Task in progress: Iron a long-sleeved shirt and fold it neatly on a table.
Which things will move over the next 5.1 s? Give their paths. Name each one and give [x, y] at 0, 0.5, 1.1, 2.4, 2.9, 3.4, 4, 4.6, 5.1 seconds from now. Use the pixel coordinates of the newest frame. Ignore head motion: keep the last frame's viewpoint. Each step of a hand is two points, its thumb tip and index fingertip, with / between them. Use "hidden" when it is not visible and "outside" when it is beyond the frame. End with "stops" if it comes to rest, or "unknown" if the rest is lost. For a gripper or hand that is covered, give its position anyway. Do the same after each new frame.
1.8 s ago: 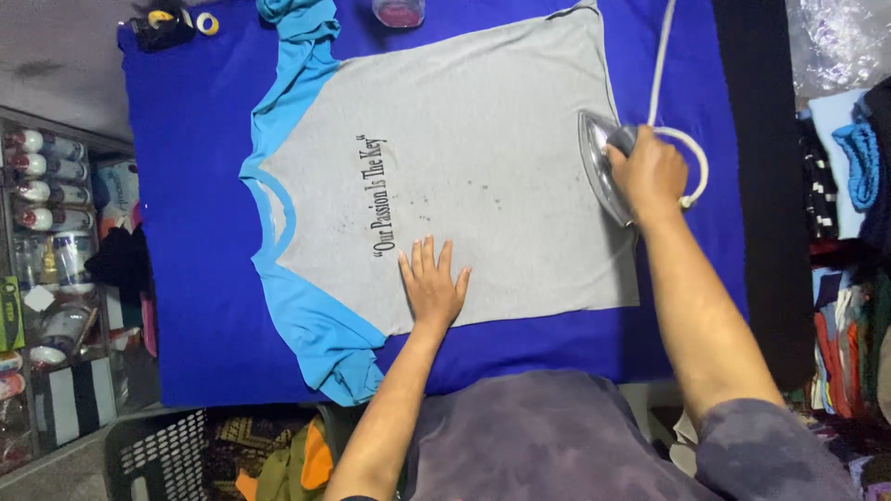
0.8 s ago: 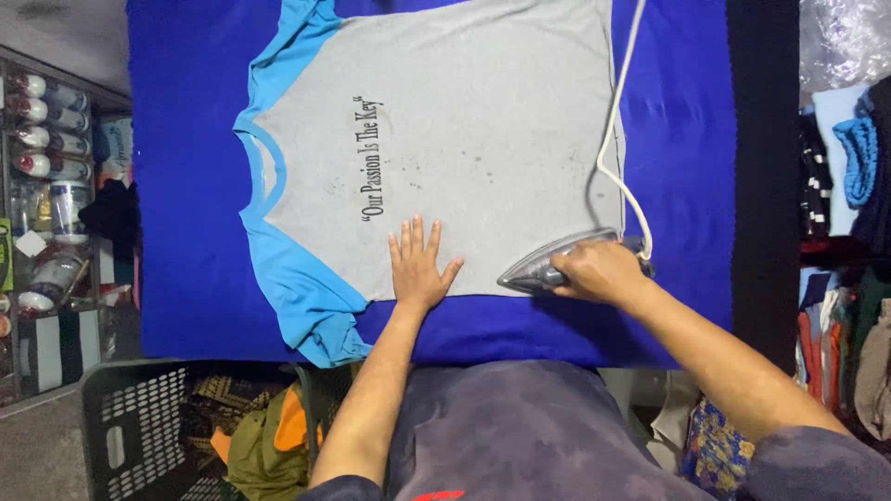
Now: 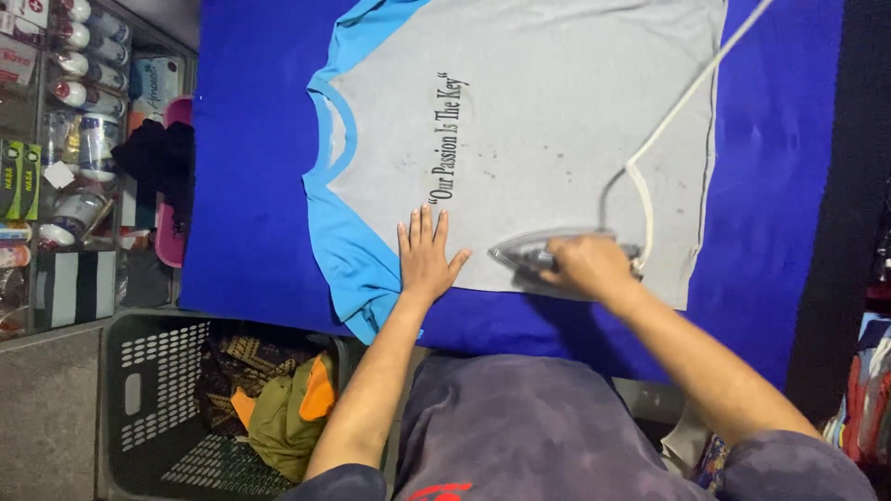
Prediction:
gray corded clothes iron: [560, 260] [592, 154] [539, 208] [452, 231] [469, 164] [530, 96] [485, 35] outside outside
left hand: [468, 251]/[442, 210] [468, 250]/[437, 208] [452, 250]/[434, 212] [356, 200]/[334, 181] [366, 166]/[349, 131] [402, 138]/[382, 100] [394, 128]/[376, 93] [407, 75]/[381, 38] [438, 51]/[421, 12]
right hand: [546, 273]/[563, 255] [579, 140]/[610, 139] [525, 204]/[553, 195] [435, 241]/[458, 226] [459, 165]/[483, 157] [513, 92]/[545, 86] [472, 25]/[500, 12] outside outside

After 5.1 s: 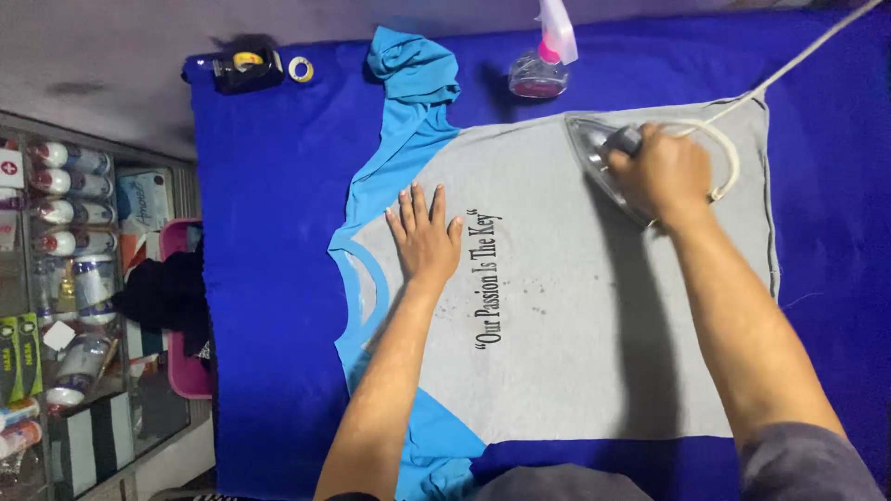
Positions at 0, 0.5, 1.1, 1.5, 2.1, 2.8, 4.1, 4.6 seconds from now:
gray corded clothes iron: [621, 164] [626, 201] [679, 189] [691, 200] [676, 209] [513, 269] [422, 260] [530, 178]
left hand: [462, 220]/[440, 185] [495, 215]/[464, 176] [498, 219]/[470, 179] [493, 243]/[463, 198] [496, 285]/[468, 240] [439, 304]/[413, 268] [344, 203]/[335, 202] [341, 206]/[325, 197]
right hand: [607, 159]/[638, 149] [619, 199]/[652, 187] [669, 176]/[708, 177] [676, 186]/[715, 186] [663, 199]/[704, 196] [497, 278]/[520, 264] [398, 272]/[429, 255] [521, 166]/[550, 165]

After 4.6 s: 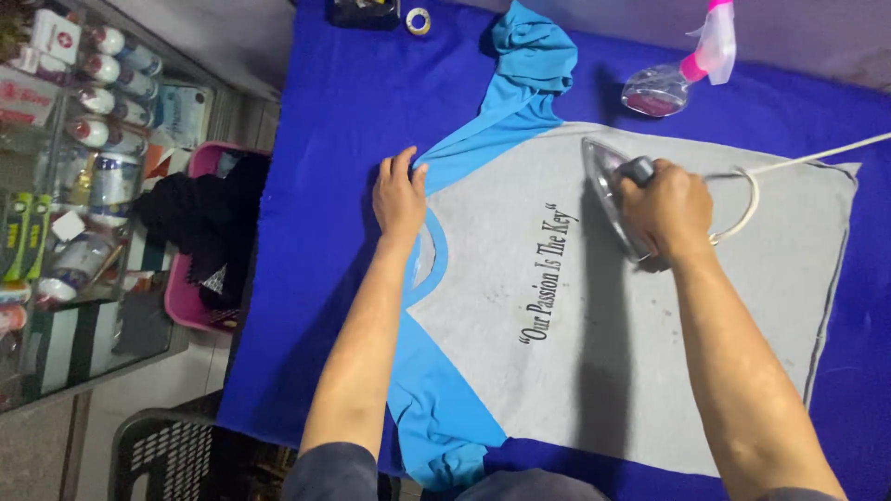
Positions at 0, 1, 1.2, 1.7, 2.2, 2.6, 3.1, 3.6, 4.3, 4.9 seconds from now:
gray corded clothes iron: [624, 195] [515, 354] [482, 369] [475, 377] [559, 430] [562, 388] [601, 262] [584, 367] [617, 232] [774, 271]
left hand: [425, 168]/[413, 155] [440, 357]/[405, 332] [436, 360]/[402, 333] [435, 364]/[403, 337] [435, 359]/[403, 333] [484, 349]/[462, 316] [511, 367]/[466, 318] [509, 313]/[487, 280] [558, 301]/[537, 257] [559, 301]/[541, 256]
right hand: [620, 180]/[647, 187] [500, 351]/[529, 340] [458, 369]/[492, 357] [458, 374]/[489, 363] [540, 433]/[571, 429] [539, 385]/[570, 382] [596, 253]/[624, 248] [568, 377]/[592, 365] [613, 223]/[643, 222] [772, 250]/[815, 259]

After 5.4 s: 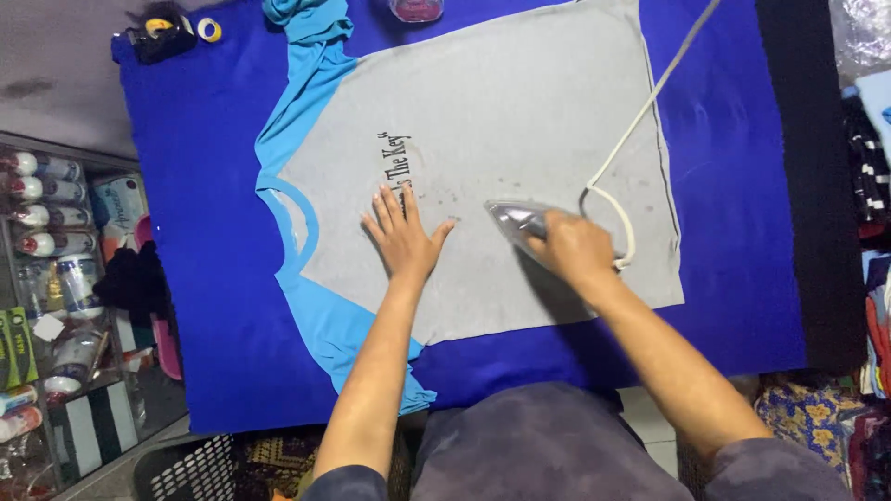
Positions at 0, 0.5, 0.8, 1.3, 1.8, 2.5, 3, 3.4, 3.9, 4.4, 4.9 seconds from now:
gray corded clothes iron: [540, 237] [646, 193] [616, 303] [616, 294] [667, 198] [672, 212] [689, 180] [623, 179] [653, 78] [667, 81] [687, 155]
left hand: [451, 225]/[403, 186] [487, 294]/[452, 259] [488, 298]/[451, 263] [487, 296]/[451, 261] [486, 297]/[449, 262] [482, 295]/[446, 260] [485, 264]/[446, 231] [486, 252]/[448, 216] stops
right hand: [525, 240]/[549, 227] [629, 177]/[661, 171] [603, 312]/[622, 294] [606, 306]/[619, 282] [656, 177]/[691, 173] [662, 192]/[699, 196] [686, 153]/[720, 159] [613, 160]/[647, 161] [649, 52]/[684, 54] [663, 52]/[702, 56] [680, 132]/[722, 140]

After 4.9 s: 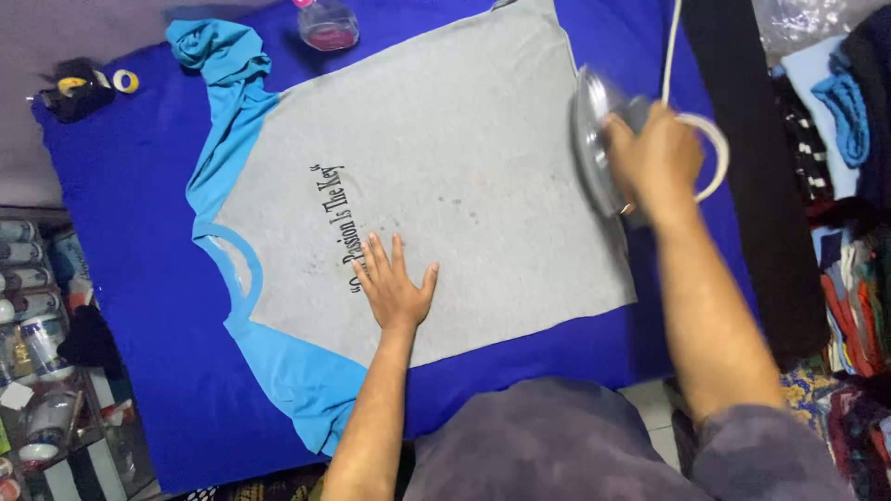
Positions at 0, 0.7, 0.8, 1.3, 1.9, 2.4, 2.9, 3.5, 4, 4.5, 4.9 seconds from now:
gray corded clothes iron: [613, 143] [635, 216] [638, 217] [679, 251] [633, 266] [668, 226] [661, 39] [666, 82] stops
gray shirt with blue long sleeves: [409, 212] [409, 212] [409, 212] [409, 212] [409, 212] [409, 212] [409, 212] [409, 212] [409, 212] [439, 208] [451, 209]
left hand: [436, 266]/[392, 234] [440, 271]/[396, 239] [441, 273]/[393, 241] [446, 290]/[415, 265] [456, 308]/[420, 276] [454, 307]/[418, 274] [460, 304]/[423, 271] [460, 305]/[423, 275] [380, 303]/[360, 293] [310, 302]/[288, 308] [351, 271]/[335, 261]
right hand: [603, 122]/[646, 123] [618, 191]/[654, 192] [618, 190]/[653, 191] [652, 213]/[688, 212] [614, 233]/[653, 232] [658, 192]/[689, 195] [668, 49]/[695, 49] [618, 140]/[641, 128] [471, 251]/[473, 245] [427, 272]/[428, 265] [402, 258]/[406, 256]

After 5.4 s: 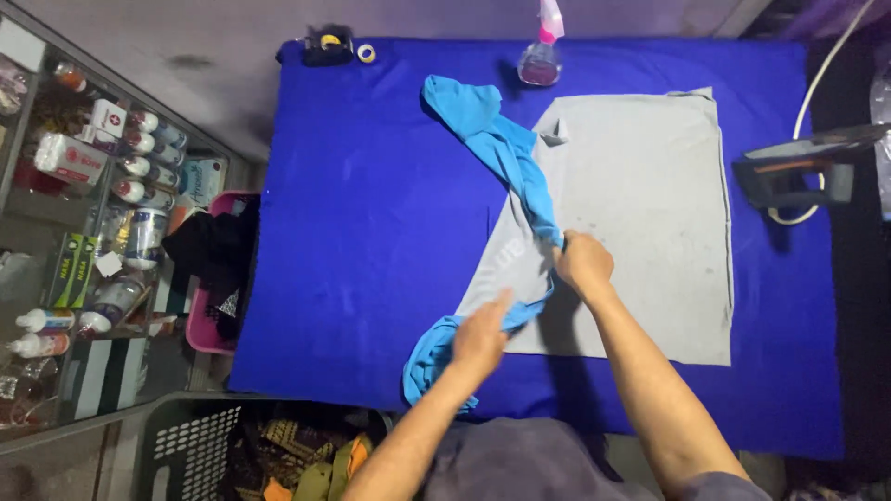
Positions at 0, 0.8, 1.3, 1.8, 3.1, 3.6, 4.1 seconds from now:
gray shirt with blue long sleeves: [592, 234] [622, 235] [626, 259] [590, 267] [569, 287] [579, 316] [564, 298]
left hand: [502, 336]/[507, 292] [501, 200]/[507, 184] [472, 224]/[474, 207] [439, 278]/[454, 271] [398, 266]/[406, 262] [491, 329]/[501, 326] [431, 261]/[424, 254]
right hand: [555, 251]/[566, 244] [658, 239]/[646, 223] [610, 292]/[612, 283] [565, 247]/[591, 215] [583, 301]/[592, 301] [503, 257]/[478, 233] [492, 203]/[484, 178]

